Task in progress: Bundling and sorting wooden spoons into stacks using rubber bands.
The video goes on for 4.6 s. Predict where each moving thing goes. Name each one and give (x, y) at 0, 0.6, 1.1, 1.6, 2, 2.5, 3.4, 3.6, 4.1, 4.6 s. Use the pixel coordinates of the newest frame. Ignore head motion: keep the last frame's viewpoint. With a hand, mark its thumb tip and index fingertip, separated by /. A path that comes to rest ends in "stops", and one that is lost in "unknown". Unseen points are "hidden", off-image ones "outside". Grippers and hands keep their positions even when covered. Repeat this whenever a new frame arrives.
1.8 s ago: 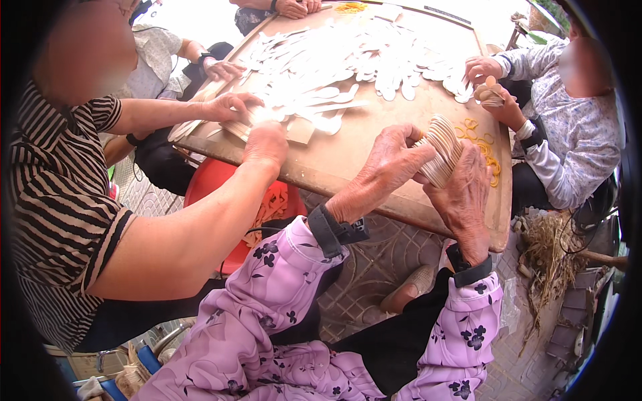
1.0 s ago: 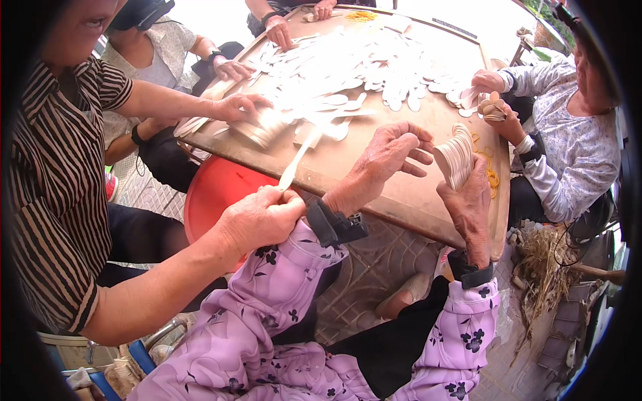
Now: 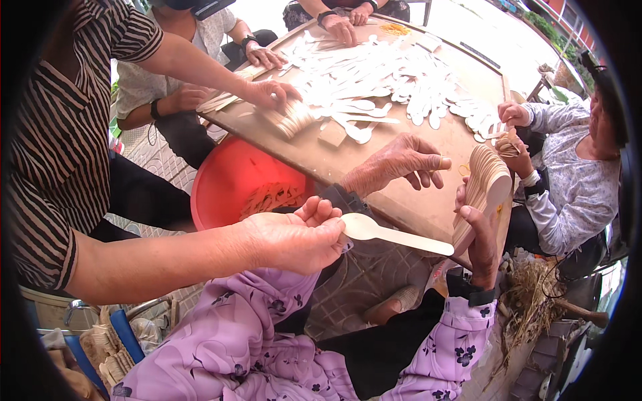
stack of wooden spoons: (483, 196) (480, 191) (473, 184) (475, 188) (471, 188) (466, 186) (473, 195) (484, 194) stops
left hand: (321, 218)/(322, 204) (450, 156)/(454, 174) (445, 148)/(454, 167) (458, 155)/(463, 176) (456, 157)/(459, 175) (454, 159)/(455, 179) (443, 151)/(451, 169) (446, 160)/(455, 184) (447, 170)/(456, 189) (457, 160)/(466, 180)
right hand: (469, 209)/(470, 179) (466, 204)/(462, 179) (461, 200)/(457, 172) (470, 199)/(457, 167) (468, 200)/(461, 172) (458, 203)/(450, 179) (461, 212)/(457, 181) (478, 211)/(467, 174) (476, 212)/(460, 175) (490, 201)/(468, 172)

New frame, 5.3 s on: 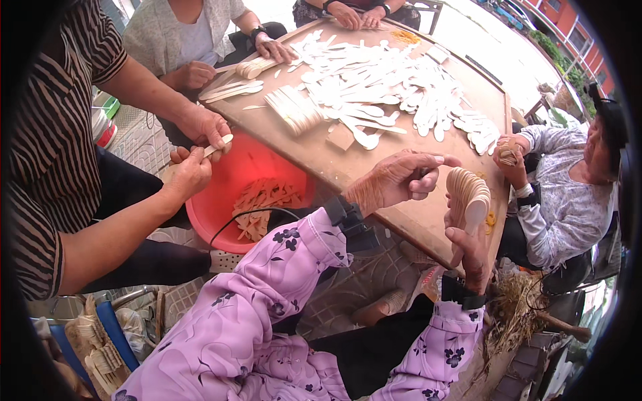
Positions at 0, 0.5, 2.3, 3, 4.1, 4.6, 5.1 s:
stack of wooden spoons: (466, 206) (450, 210) (470, 215) (486, 215) (492, 221) (497, 218) (475, 219)
yellow rubber band: hidden hidden (469, 212) (479, 204) (486, 204) (481, 201) (460, 216)
left hand: (438, 158)/(456, 165) (450, 207)/(459, 201) (458, 215)/(449, 205) (467, 188)/(452, 200) (464, 182)/(453, 191) (451, 171)/(440, 188) (445, 182)/(440, 189)
right hand: (451, 232)/(455, 196) (439, 229)/(452, 205) (468, 228)/(454, 208) (483, 233)/(479, 200) (490, 238)/(480, 205) (493, 236)/(479, 207) (473, 248)/(460, 210)

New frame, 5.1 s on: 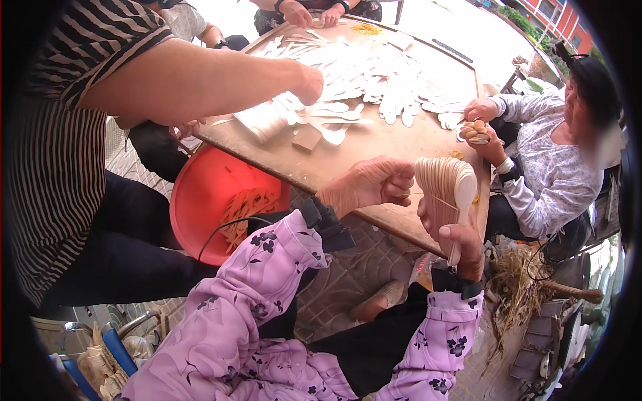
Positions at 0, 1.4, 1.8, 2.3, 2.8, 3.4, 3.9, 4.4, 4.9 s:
stack of wooden spoons: (447, 198) (487, 213) (455, 222) (427, 221) (422, 220) (425, 224) (435, 216) (429, 212) (436, 200)
yellow rubber band: (433, 197) (462, 212) (410, 208) (427, 190) hidden hidden hidden hidden hidden
left hand: (413, 166)/(409, 173) (424, 221)/(413, 210) (417, 176)/(399, 179) (418, 172)/(425, 181) (420, 211)/(419, 201) (422, 212)/(428, 202) (423, 216)/(434, 203) (423, 213)/(437, 203) (424, 208)/(439, 198)
right hand: (448, 228)/(432, 192) (486, 237)/(469, 187) (443, 265)/(431, 221) (435, 263)/(421, 219) (427, 250)/(421, 216) (425, 242)/(427, 206) (432, 234)/(435, 198) (427, 230)/(434, 192) (429, 223)/(442, 186)

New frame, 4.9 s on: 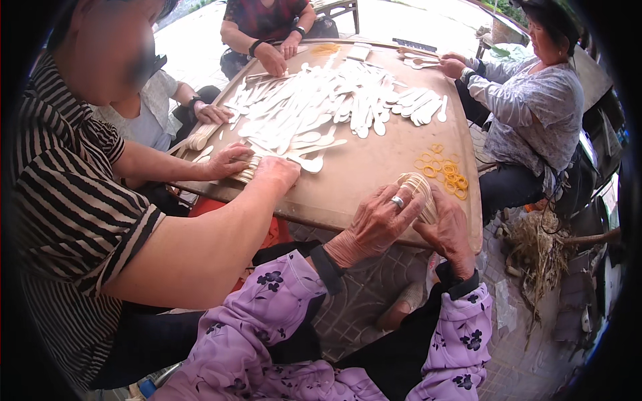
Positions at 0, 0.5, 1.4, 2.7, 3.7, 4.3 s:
stack of wooden spoons: (419, 197) (419, 185) (431, 183) (431, 188) (401, 157) (416, 186)
left hand: (408, 209)/(418, 195) (404, 199)/(410, 183) (406, 174)/(412, 166) (411, 170)/(405, 161) (412, 171)/(407, 156) (411, 196)/(420, 175)
right hand: (419, 221)/(424, 182) (410, 213)/(413, 181) (421, 215)/(426, 184) (422, 220)/(427, 198) (392, 185)/(416, 153) (427, 186)/(423, 161)

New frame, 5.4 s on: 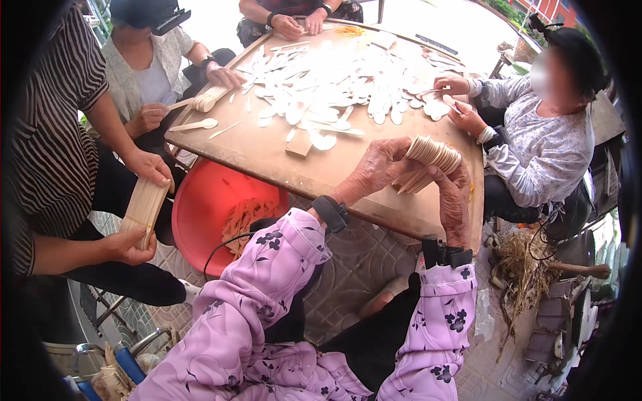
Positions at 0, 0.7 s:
left hand: (418, 166)/(421, 155) (435, 158)/(439, 128)
right hand: (431, 168)/(436, 149) (423, 169)/(422, 158)

